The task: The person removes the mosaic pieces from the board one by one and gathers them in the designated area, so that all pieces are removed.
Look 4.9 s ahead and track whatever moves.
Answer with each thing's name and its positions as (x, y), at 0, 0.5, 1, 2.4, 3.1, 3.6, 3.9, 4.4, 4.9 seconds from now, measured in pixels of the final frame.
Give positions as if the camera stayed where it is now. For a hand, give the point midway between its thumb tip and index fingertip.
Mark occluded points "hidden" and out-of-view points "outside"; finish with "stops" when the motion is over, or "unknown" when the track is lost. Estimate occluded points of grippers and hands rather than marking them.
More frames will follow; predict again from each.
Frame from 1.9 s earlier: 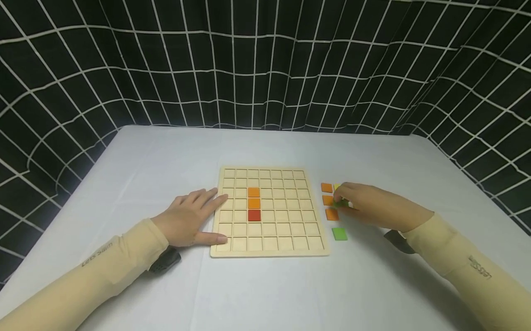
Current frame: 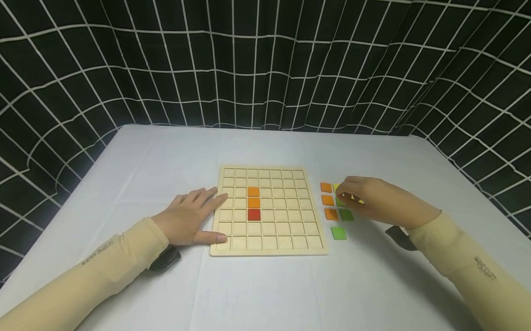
orange square tile: (254, 192) (254, 192) (254, 192) (252, 191) (265, 187) (298, 194) (318, 198) (344, 212) (355, 228)
right hand: (346, 204) (302, 189) (267, 194) (256, 195) (268, 193) (303, 200) (323, 205) (350, 217) (363, 235)

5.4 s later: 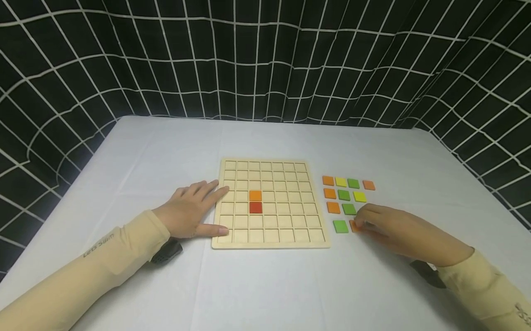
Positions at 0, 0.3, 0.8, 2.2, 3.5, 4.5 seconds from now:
orange square tile: (256, 196) (256, 196) (256, 196) (255, 196) (267, 193) (364, 194)
right hand: (366, 233) (365, 233) (341, 213) (260, 199) (271, 198) (372, 201)

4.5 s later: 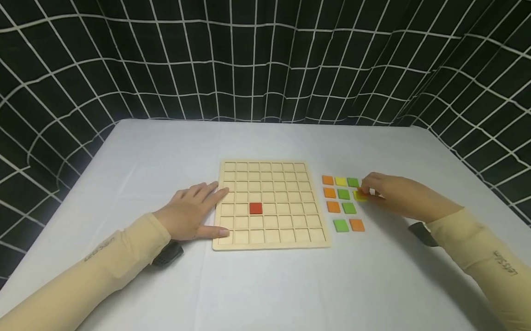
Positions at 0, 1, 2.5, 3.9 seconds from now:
orange square tile: (363, 192) (373, 196) (374, 197) hidden
red square tile: (256, 209) (256, 209) (255, 209) (316, 205)
right hand: (371, 200) (382, 201) (259, 211) (322, 214)

